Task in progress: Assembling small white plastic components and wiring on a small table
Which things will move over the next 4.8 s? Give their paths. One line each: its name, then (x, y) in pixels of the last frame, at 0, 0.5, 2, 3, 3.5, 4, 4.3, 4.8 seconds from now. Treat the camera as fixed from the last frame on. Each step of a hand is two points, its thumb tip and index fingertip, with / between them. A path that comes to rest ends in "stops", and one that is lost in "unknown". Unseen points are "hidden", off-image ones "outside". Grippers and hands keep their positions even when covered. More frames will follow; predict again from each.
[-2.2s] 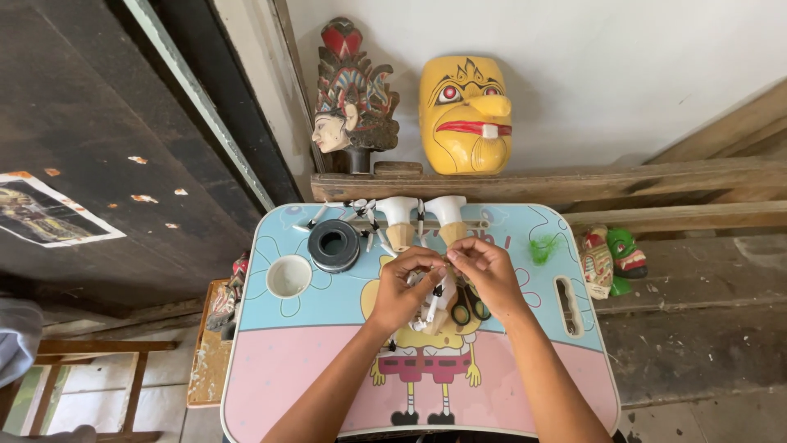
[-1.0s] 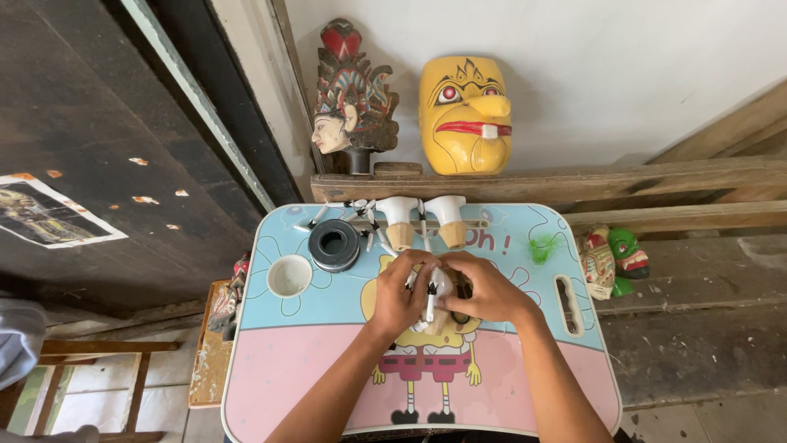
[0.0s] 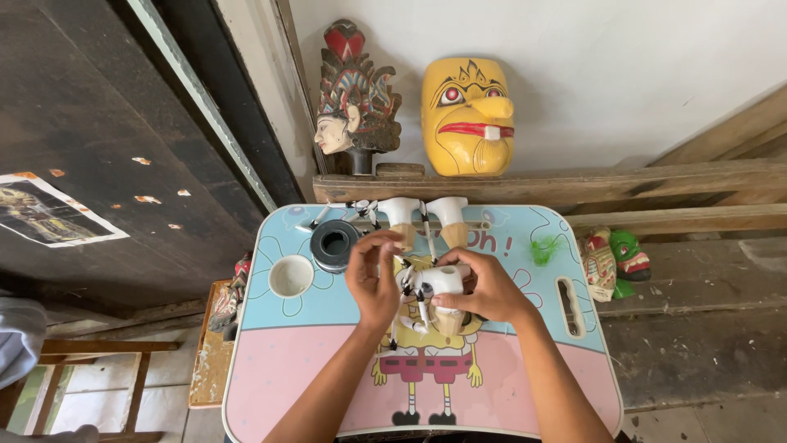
white puppet torso with wooden base and dangling arms: (444, 294) (428, 310) (434, 311) stops
left hand: (387, 242)/(392, 242) (396, 241)/(398, 238) (425, 252)/(428, 249) (427, 252)/(430, 253) (428, 253)/(430, 253) (431, 255)/(435, 256) (446, 295)/(422, 276) (444, 310)/(427, 289)
right hand: (436, 303)/(437, 270) (414, 317)/(421, 282) (439, 257)/(438, 256) (433, 254)/(429, 247) (436, 250)/(431, 247) (439, 255)/(435, 251) (443, 252)/(440, 252) (448, 248)/(448, 248)

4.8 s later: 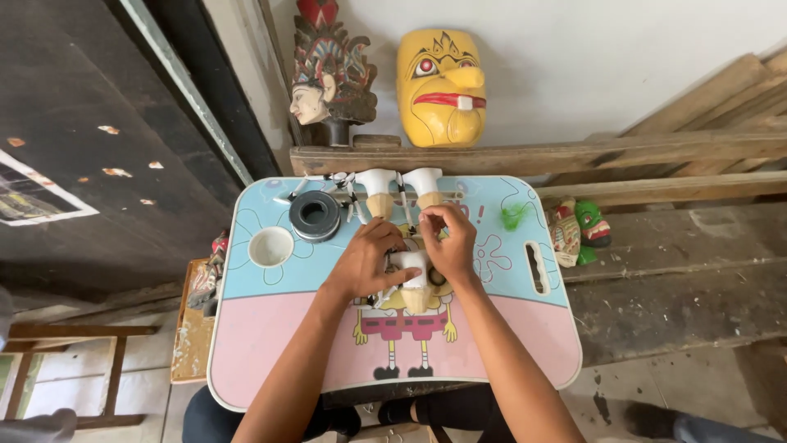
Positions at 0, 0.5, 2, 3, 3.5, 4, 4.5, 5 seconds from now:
white puppet torso with wooden base and dangling arms: (412, 276) (398, 235) (399, 226) stops
left hand: (420, 272)/(403, 255) (404, 250)/(390, 218) (404, 239)/(395, 206) (405, 238)/(396, 206) (405, 239)/(397, 210) (408, 239)/(399, 218) stops

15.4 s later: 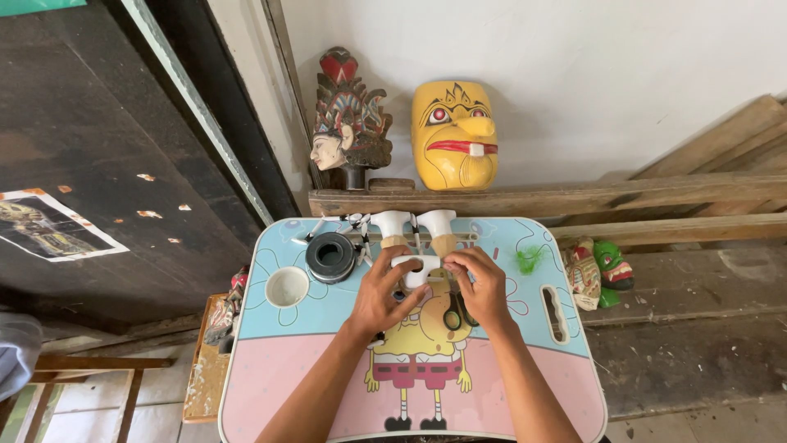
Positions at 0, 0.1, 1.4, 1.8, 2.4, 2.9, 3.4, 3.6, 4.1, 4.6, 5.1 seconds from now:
white puppet torso with wooden base and dangling arms: (417, 271) (418, 271) (403, 262) (402, 263) (410, 266) (412, 267) stops
thin metal pin: (438, 279) (438, 279) (437, 277) (435, 278) (464, 247) (448, 262) (447, 258) (445, 259) stops
left hand: (427, 285)/(421, 265) (428, 285)/(422, 265) (412, 272)/(402, 255) (414, 273)/(403, 255) (420, 279)/(411, 260) (421, 282)/(414, 261) stops
right hand: (448, 260)/(443, 261) (448, 261)/(443, 260) (430, 281)/(435, 271) (433, 279)/(432, 274) (468, 253)/(465, 248) (447, 264)/(445, 261) (451, 260)/(447, 258) (449, 263)/(446, 258) (447, 267)/(446, 262) stops

